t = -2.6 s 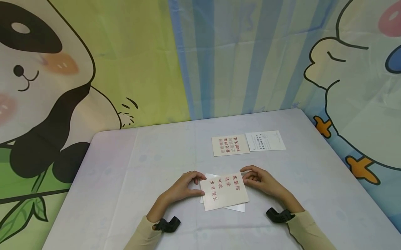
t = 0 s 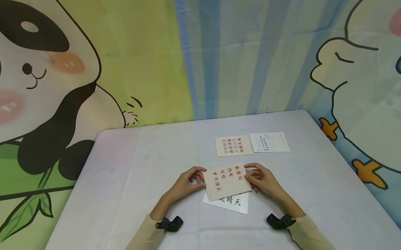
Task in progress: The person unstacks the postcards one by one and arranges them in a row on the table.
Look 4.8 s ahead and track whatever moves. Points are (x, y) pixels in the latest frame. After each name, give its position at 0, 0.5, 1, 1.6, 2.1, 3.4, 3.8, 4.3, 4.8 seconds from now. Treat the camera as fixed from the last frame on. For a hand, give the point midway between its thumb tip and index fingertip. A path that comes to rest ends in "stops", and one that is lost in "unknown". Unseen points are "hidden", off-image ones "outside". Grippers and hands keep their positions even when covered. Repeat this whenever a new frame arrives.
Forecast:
cream postcard with red writing: (227, 181) (226, 178) (223, 172) (221, 169) (217, 165) (204, 157) (202, 155) (199, 153) (198, 152)
left hand: (204, 179) (202, 175) (199, 172) (197, 168) (193, 165) (186, 162) (184, 161) (182, 159) (180, 159)
right hand: (244, 173) (243, 171) (237, 170) (234, 168) (230, 165) (219, 160) (216, 158) (214, 157) (213, 156)

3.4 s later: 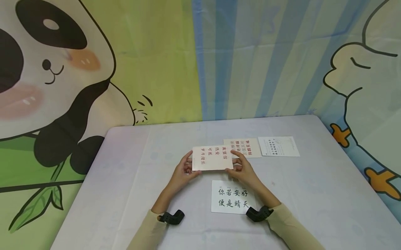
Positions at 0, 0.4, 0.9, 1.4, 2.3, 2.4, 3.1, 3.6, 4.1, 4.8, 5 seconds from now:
cream postcard with red writing: (212, 158) (210, 156) (207, 154) (206, 153) stops
left hand: (195, 162) (192, 161) (190, 159) (188, 159) (189, 158) (188, 158) (188, 157) (189, 159) (189, 160) (190, 161) (190, 163)
right hand: (227, 162) (225, 160) (222, 158) (221, 157) (220, 156) (219, 156) (220, 156) (220, 157) (220, 159) (225, 163) (228, 165)

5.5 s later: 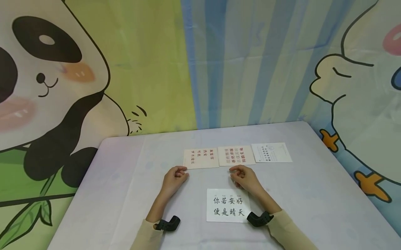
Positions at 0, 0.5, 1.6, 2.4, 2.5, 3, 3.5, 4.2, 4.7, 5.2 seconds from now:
white postcard with dark green calligraphy: (229, 205) (229, 205) (229, 205) (229, 205) (229, 205) (228, 205) (228, 204) (228, 201) (224, 199) (224, 195)
left hand: (185, 173) (187, 175) (193, 187) (204, 202) (204, 204) (205, 206) (206, 205) (205, 201) (205, 199) (204, 197)
right hand: (229, 174) (235, 177) (250, 188) (248, 204) (249, 206) (246, 208) (245, 205) (245, 202) (242, 203) (242, 200)

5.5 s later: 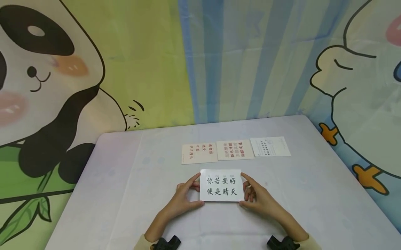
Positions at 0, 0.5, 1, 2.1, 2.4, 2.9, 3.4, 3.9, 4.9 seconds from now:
white postcard with dark green calligraphy: (222, 185) (217, 177) (210, 171) (197, 165) (193, 163) (188, 161) (182, 160) (176, 159) (168, 157)
left hand: (201, 189) (196, 184) (189, 179) (177, 173) (175, 172) (169, 171) (163, 170) (157, 168) (149, 167)
right hand: (239, 190) (235, 183) (227, 178) (214, 171) (210, 170) (204, 167) (198, 165) (193, 164) (184, 163)

